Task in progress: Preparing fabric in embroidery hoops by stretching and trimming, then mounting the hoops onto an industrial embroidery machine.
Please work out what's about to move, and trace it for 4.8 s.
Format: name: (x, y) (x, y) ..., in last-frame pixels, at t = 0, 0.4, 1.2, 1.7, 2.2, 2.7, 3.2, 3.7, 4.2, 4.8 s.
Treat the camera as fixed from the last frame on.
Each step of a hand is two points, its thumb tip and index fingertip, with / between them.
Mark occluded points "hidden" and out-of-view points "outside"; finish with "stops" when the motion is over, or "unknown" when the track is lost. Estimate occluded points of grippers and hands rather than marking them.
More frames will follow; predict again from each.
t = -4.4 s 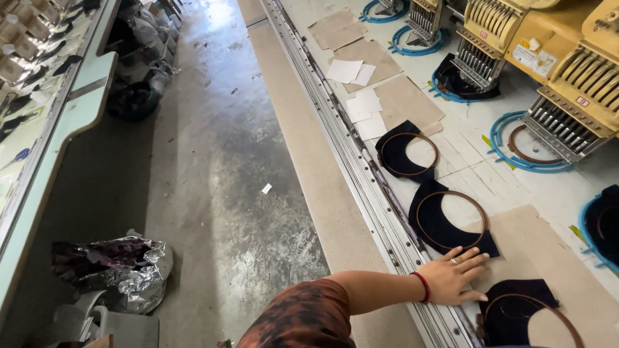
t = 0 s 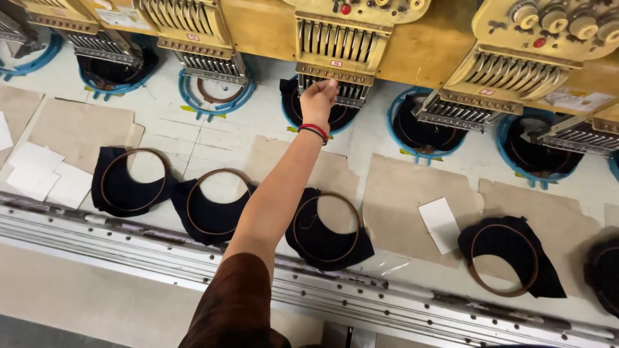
thin yellow embroidery thread: hidden (318, 96) (319, 118) (334, 111) (335, 108) (326, 111) (332, 116) hidden hidden hidden
left hand: (333, 80)/(335, 84) (313, 120)/(314, 124) (325, 157)/(331, 160) (320, 114)/(324, 113) (328, 110)/(332, 112) (331, 120)/(334, 125) (324, 109)/(332, 110) (325, 114)/(332, 112) (325, 112)/(330, 110) (326, 110)/(325, 112)
right hand: (593, 276)/(593, 274) (402, 192)/(398, 178) (332, 191)/(332, 168) (342, 101)/(339, 104) (338, 100)/(337, 104) (334, 112)/(325, 106) (335, 114)/(336, 116) (333, 111)/(332, 111) stops

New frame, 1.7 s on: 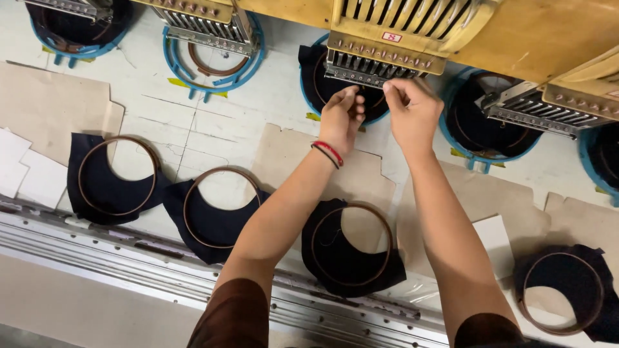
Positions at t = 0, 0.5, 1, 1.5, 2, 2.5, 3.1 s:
left hand: (352, 91)/(358, 89) (363, 85)/(369, 87) (367, 100)/(370, 106) (358, 83)/(367, 83) (357, 89)/(366, 85) (358, 87)/(366, 86) (361, 86)/(360, 88)
right hand: (389, 80)/(385, 84) (387, 82)/(385, 87) (378, 97)/(367, 89) (374, 93)/(375, 96) (371, 89)/(370, 90) (375, 93)/(371, 96) (374, 90)/(372, 88)

